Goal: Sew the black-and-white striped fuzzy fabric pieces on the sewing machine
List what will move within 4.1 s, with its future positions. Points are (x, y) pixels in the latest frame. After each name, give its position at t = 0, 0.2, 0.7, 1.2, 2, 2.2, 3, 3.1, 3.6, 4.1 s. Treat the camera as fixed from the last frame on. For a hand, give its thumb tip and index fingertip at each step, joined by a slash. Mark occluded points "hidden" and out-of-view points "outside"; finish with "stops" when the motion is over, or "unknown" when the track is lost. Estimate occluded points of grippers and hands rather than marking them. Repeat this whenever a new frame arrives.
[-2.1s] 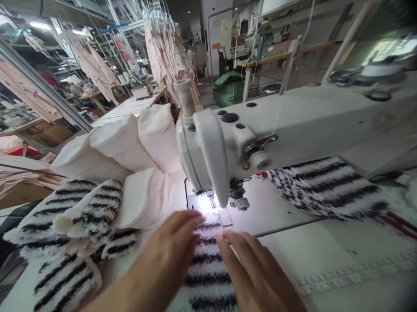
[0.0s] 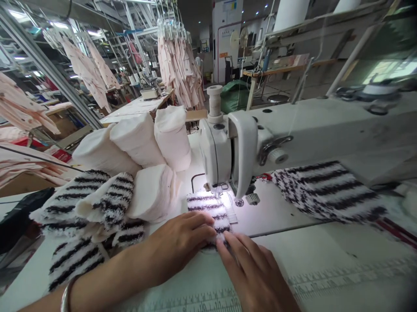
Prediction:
black-and-white striped fuzzy fabric piece: (208, 218) (206, 211) (201, 199) (198, 205) (198, 220) (204, 223) (210, 216) (211, 217) (208, 212) (199, 189)
left hand: (210, 240)/(220, 241) (206, 229)/(216, 226) (204, 215)/(213, 213) (202, 211)/(211, 213) (198, 217)/(213, 214) (197, 223)/(212, 215) (213, 236)/(217, 240) (214, 237)/(218, 240) (217, 242)/(224, 239) (208, 211)/(216, 209)
right hand: (236, 266)/(218, 242) (233, 248)/(213, 229) (241, 225)/(216, 212) (234, 237)/(212, 210) (241, 242)/(214, 219) (244, 229)/(219, 214) (275, 251)/(239, 233) (272, 252)/(236, 232) (252, 250)/(226, 227) (249, 223)/(221, 208)

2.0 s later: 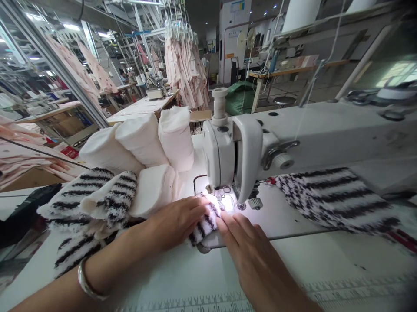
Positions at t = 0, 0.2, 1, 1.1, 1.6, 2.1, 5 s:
black-and-white striped fuzzy fabric piece: (199, 222) (205, 225) (209, 218) (210, 218) (209, 215) (201, 191) hidden
left hand: (200, 219)/(214, 216) (198, 225)/(213, 217) (214, 239)/(218, 243) (214, 240)/(219, 244) (217, 245)/(225, 242) (209, 213)/(218, 211) outside/(166, 278)
right hand: (242, 246)/(215, 221) (246, 234)/(221, 217) (277, 258)/(240, 238) (274, 259)/(238, 236) (254, 255)/(227, 230) (251, 228)/(223, 210) unknown

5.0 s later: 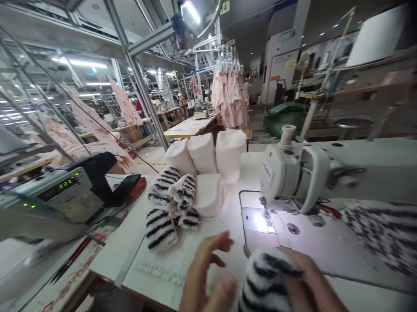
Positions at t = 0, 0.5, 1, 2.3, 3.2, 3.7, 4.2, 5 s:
black-and-white striped fuzzy fabric piece: (388, 234) (388, 234) (388, 234) (255, 266) (246, 284) (236, 285) (255, 293) (255, 261)
white fleece lining piece: (208, 192) (208, 192) (204, 183) hidden hidden hidden hidden hidden
left hand: (233, 270)/(232, 252) (186, 172)/(187, 170) (205, 173)/(201, 176) (259, 249)/(259, 234) (257, 233)/(255, 232) (257, 229)/(253, 231) (260, 252)/(276, 239) (255, 236)/(268, 232)

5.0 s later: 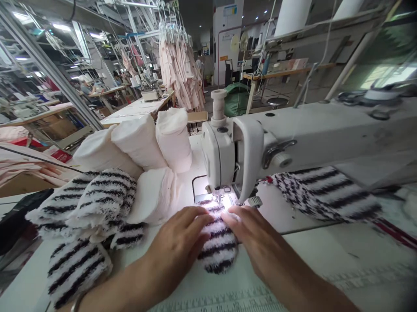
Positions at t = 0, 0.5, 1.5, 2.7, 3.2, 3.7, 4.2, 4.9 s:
black-and-white striped fuzzy fabric piece: (217, 237) (216, 236) (208, 218) (197, 213) (201, 225) (211, 224) (212, 217) (206, 204)
left hand: (204, 232)/(216, 224) (199, 243)/(203, 247) (206, 230)/(220, 223) (203, 217)/(214, 213) (198, 221)/(216, 212) (209, 226)/(224, 217) (216, 238)/(219, 241) (214, 234)/(225, 222)
right hand: (250, 233)/(220, 218) (246, 227)/(226, 233) (237, 252)/(218, 234) (245, 241)/(218, 218) (242, 245)/(214, 221) (259, 226)/(225, 217) (273, 257)/(235, 231) (248, 233)/(225, 223)

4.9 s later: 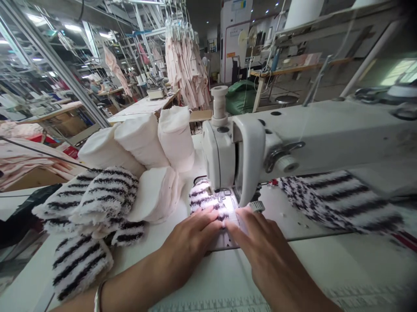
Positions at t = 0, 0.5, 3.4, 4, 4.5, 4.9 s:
black-and-white striped fuzzy fabric piece: (207, 205) (199, 190) hidden hidden outside (212, 283)
white fleece lining piece: hidden hidden (218, 295) (222, 308) (204, 295) hidden
left hand: (213, 237)/(226, 225) (206, 213)/(213, 210) outside/(198, 264) (187, 293)/(203, 276) (179, 277)/(194, 265) (136, 246)/(156, 225)
right hand: (249, 238)/(225, 226) (261, 249)/(225, 221) outside/(275, 255) (271, 293)/(255, 272) (260, 298)/(240, 271) (281, 299)/(257, 297)

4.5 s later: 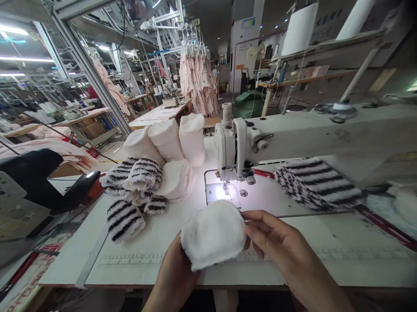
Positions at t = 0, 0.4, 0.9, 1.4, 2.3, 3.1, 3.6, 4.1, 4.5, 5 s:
black-and-white striped fuzzy fabric piece: (190, 259) (219, 233) (218, 224) (218, 213) (219, 218) (220, 211) (217, 207) (217, 203) (215, 193) (211, 182)
left hand: (196, 227)/(206, 223) (167, 205)/(179, 195) (207, 201)/(211, 186) (222, 211)/(232, 206) (220, 208)/(231, 198) (220, 200)/(229, 196) (217, 220)/(226, 221) (217, 217)/(228, 217) (217, 204)/(228, 204) (216, 195)/(224, 197)
right hand: (248, 223)/(238, 219) (266, 242)/(250, 241) (251, 251)/(230, 233) unknown

